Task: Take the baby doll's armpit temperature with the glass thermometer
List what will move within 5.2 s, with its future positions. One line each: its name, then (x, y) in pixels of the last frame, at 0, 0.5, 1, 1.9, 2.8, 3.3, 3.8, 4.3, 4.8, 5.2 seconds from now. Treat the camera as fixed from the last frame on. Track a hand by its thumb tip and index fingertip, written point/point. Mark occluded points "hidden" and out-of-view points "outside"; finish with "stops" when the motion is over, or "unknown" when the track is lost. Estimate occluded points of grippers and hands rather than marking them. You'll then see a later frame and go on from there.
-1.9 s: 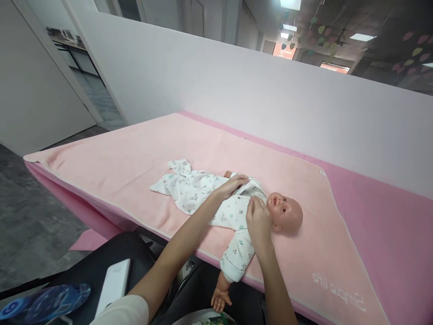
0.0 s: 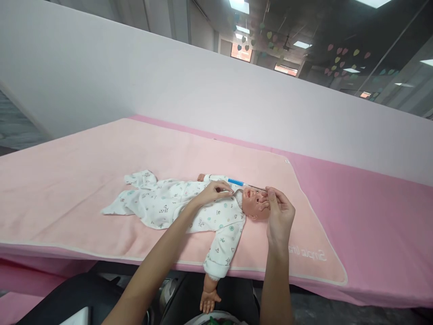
glass thermometer with blue end: (248, 185) (270, 239) (268, 242) (266, 248) stops
white patterned baby onesie: (188, 204) (186, 206) (190, 209) (187, 212) (155, 213) (134, 214) (195, 217) (189, 214) stops
right hand: (270, 189)/(266, 189) (283, 242)/(281, 242) unknown

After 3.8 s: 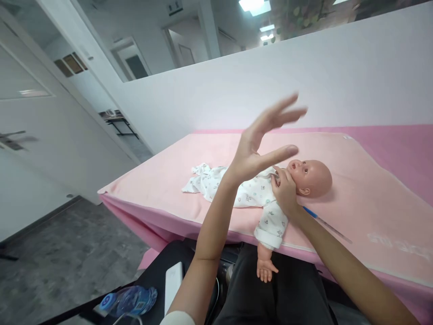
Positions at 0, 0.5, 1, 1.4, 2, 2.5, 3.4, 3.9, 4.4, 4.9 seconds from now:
white patterned baby onesie: (240, 190) (235, 186) stops
left hand: (290, 149)/(290, 109) (275, 180)/(281, 173) (272, 173)/(274, 169) (273, 171)/(273, 170) (269, 174)/(271, 172) (267, 176)/(270, 174) (256, 178)/(258, 171) (257, 178)/(260, 176) (256, 178)/(260, 175) (253, 179)/(254, 181)
right hand: (274, 176)/(271, 168) (275, 178)/(273, 168) (273, 176)/(274, 166) (275, 176)/(272, 169) (276, 174)/(274, 175) (277, 174)/(273, 172) (263, 175)/(261, 177) stops

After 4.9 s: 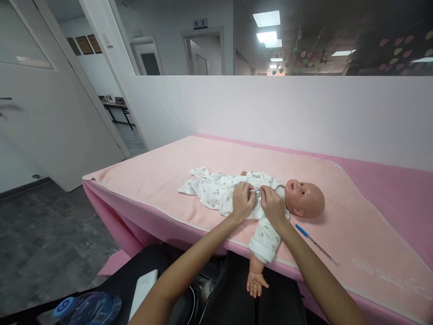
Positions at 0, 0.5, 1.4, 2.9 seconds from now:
left hand: (254, 191)/(254, 193) (257, 192)/(260, 190) (239, 193)/(240, 191) (243, 198)/(243, 199)
right hand: (262, 190)/(260, 190) (264, 190)/(262, 189) (250, 193)/(244, 192) (250, 196)/(250, 201)

